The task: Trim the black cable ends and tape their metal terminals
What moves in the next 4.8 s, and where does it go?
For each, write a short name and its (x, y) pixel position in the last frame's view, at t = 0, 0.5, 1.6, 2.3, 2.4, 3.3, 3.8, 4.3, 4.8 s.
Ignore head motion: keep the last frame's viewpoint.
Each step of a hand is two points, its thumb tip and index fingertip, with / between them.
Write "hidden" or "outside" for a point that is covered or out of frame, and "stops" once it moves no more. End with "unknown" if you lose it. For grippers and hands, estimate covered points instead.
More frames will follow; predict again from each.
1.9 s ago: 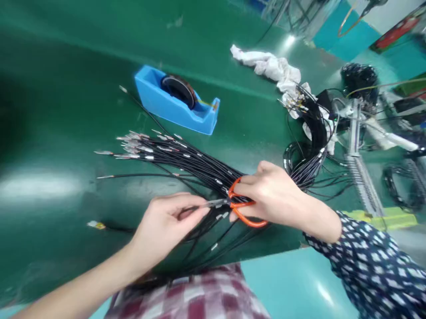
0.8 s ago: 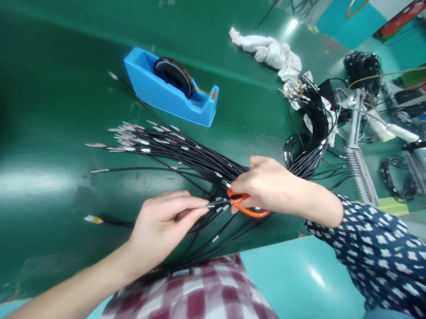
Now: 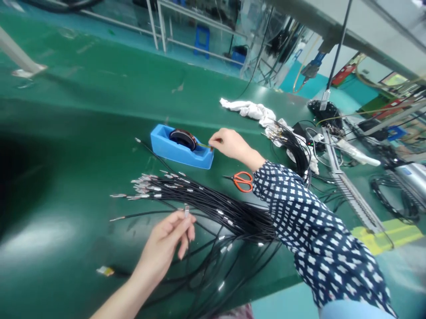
black cable with metal terminal: (190, 222) (188, 222) (180, 230) (178, 233) (178, 233) (186, 234) (185, 236) stops
piece of amber tape: hidden hidden (195, 209) (185, 206) (187, 212) (185, 216) stops
left hand: (192, 215)/(194, 222) (191, 217)/(192, 223) (187, 217)/(187, 214) (183, 217)/(179, 222) (184, 216)/(179, 222) (187, 220)/(187, 207) (187, 220)/(186, 207) (179, 215)/(184, 207) (190, 222)/(183, 231)
right hand: (213, 141)/(211, 145) (212, 146)/(212, 148) (198, 205)/(194, 213) (197, 201)/(190, 208) (190, 210)/(187, 209) (186, 214)/(189, 216) (184, 213)/(188, 217) (181, 214)/(186, 221) (184, 216)/(185, 217)

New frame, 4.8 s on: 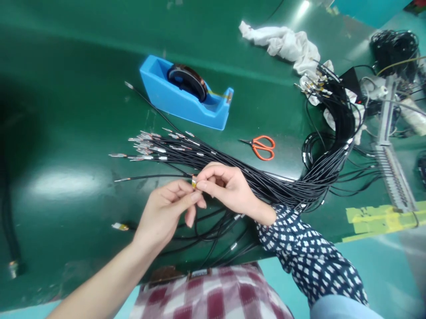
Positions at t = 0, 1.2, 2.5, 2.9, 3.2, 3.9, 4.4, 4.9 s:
left hand: (203, 191)/(195, 199) (200, 191)/(201, 195) (195, 187)/(193, 190) (197, 189)/(192, 193) (199, 190)/(194, 194) (200, 191)/(195, 195) (192, 184)/(196, 193) (200, 187)/(197, 193)

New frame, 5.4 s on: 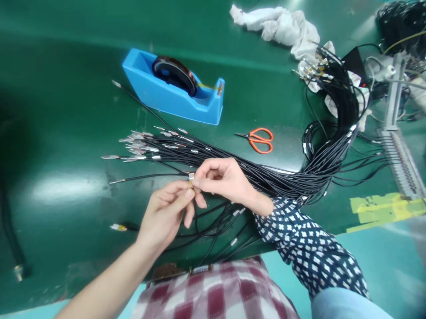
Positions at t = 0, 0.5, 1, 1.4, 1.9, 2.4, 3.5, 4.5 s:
orange-handled scissors: (257, 139) (257, 139) (257, 139) (257, 139) (257, 139) (257, 139) (252, 139) (263, 199)
black cable with metal terminal: (195, 206) (192, 207) (195, 210) (197, 209) (182, 226) (182, 249) stops
black cable with metal terminal: (156, 175) (156, 175) (156, 175) (156, 175) (173, 173) (180, 211) (183, 219) (209, 217)
left hand: (196, 189)/(197, 190) (200, 190)/(192, 192) (201, 194)/(197, 202) (200, 192)/(195, 202) (168, 227)/(182, 224) (151, 181)/(160, 180) (200, 197)/(206, 190) (224, 211)/(228, 212)
right hand: (189, 187)/(196, 183) (192, 187)/(196, 185) (192, 190)/(195, 188) (197, 170)/(196, 174) (206, 181)/(207, 185) (212, 226)/(202, 227) (245, 142)/(240, 142) (253, 214)/(273, 196)

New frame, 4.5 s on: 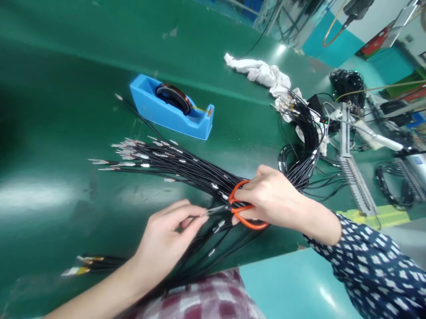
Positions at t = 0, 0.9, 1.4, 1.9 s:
orange-handled scissors: (239, 206) (237, 215) (243, 162) (241, 159)
black cable with metal terminal: (188, 222) (187, 230) (158, 219) (173, 210)
left hand: (203, 216)/(207, 218) (201, 223)/(206, 222) (174, 198)/(178, 198) (182, 189)/(184, 201)
right hand: (229, 220)/(248, 204) (226, 227)/(247, 214) (243, 150)/(238, 151) (209, 111)/(207, 115)

